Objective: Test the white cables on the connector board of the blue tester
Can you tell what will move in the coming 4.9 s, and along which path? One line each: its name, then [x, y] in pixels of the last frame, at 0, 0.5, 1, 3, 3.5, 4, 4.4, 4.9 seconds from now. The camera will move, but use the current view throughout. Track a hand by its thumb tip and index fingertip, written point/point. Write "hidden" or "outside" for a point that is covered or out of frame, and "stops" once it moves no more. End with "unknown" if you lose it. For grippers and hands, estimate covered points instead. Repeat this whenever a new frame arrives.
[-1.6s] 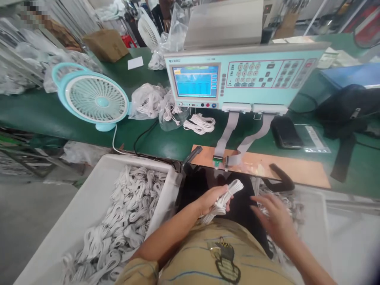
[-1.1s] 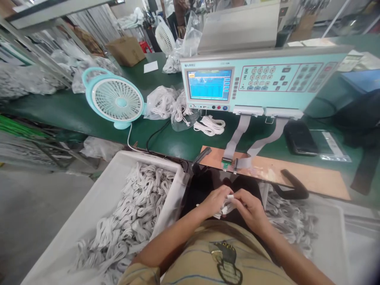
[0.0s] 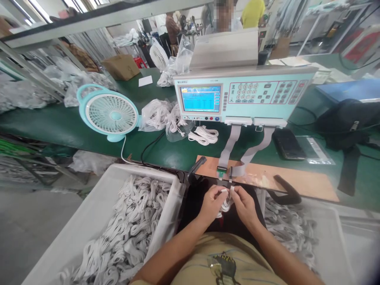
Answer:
coiled white cable: [218, 215] [217, 211] [211, 210] hidden hidden [213, 220] [215, 215] [226, 218]

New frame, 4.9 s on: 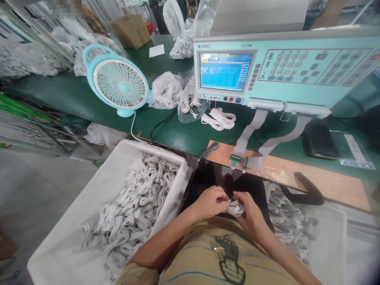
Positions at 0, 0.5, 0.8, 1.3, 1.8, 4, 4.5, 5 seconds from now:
coiled white cable: [235, 207] [230, 209] [227, 207] [241, 194] [240, 191] hidden hidden hidden
coiled white cable: hidden hidden hidden hidden hidden hidden [110, 187] [216, 204]
left hand: [227, 204]/[230, 205] [223, 195]/[227, 196] [225, 192]/[227, 194] [238, 184]/[239, 184] [236, 181]/[234, 188] [131, 195]/[132, 188] [90, 183]/[103, 180] [221, 176]/[224, 178]
right hand: [239, 210]/[234, 196] [236, 218]/[227, 201] [239, 215]/[229, 204] [243, 178]/[240, 181] [243, 175]/[240, 180] unknown

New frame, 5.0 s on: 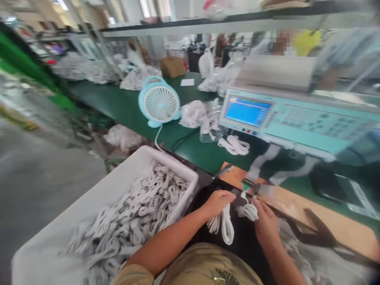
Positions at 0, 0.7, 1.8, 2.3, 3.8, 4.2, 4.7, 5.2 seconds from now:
coiled white cable: [227, 225] [243, 240] [261, 234] [242, 227] [253, 213] [254, 211] [252, 212] [253, 218]
coiled white cable: [214, 223] [233, 239] hidden [231, 234] [232, 217] [238, 217] [237, 215] [240, 220]
left hand: [236, 196]/[237, 200] [247, 208]/[244, 215] [257, 242]/[261, 243] [245, 211]/[244, 213] [247, 196]/[245, 206] [247, 196]/[247, 203] [250, 193]/[246, 202] [252, 199]/[251, 207]

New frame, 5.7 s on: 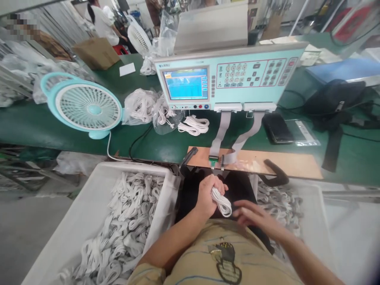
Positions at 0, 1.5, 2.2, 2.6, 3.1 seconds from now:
coiled white cable: [221, 202] [226, 207] [223, 213] [223, 185] [222, 184]
left hand: [214, 176]/[216, 190] [223, 199]/[224, 192] [219, 202]/[230, 201] [216, 175]/[214, 180] [215, 175]/[216, 179]
right hand: [246, 208]/[239, 205] [234, 194]/[231, 203] [224, 201]/[223, 207] [221, 174]/[220, 179] [220, 173]/[219, 178]

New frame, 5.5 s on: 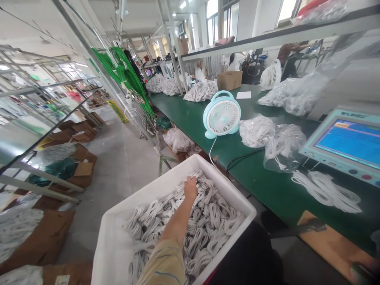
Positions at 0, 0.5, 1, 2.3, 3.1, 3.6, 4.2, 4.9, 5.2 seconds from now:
coiled white cable: hidden hidden [194, 187] outside outside outside outside outside outside
coiled white cable: hidden hidden [190, 193] outside outside outside outside outside outside
left hand: [195, 187]/[196, 178] [188, 184]/[188, 182] [191, 187]/[190, 185] outside outside outside outside outside outside

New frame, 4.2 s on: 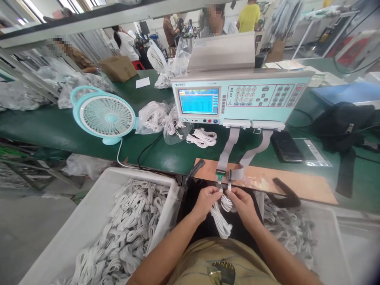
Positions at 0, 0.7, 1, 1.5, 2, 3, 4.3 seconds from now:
coiled white cable: [221, 222] [221, 218] [225, 219] [223, 218] [226, 218] [224, 247] [229, 205]
left hand: [222, 193]/[221, 196] [220, 188]/[220, 195] [221, 188]/[222, 195] [221, 183]/[221, 192] [222, 183]/[221, 194] unknown
right hand: [228, 192]/[227, 195] [228, 189]/[226, 193] [227, 189]/[224, 189] [228, 188]/[224, 188] [226, 190]/[225, 192] [229, 237]/[222, 237] [229, 191]/[226, 195]

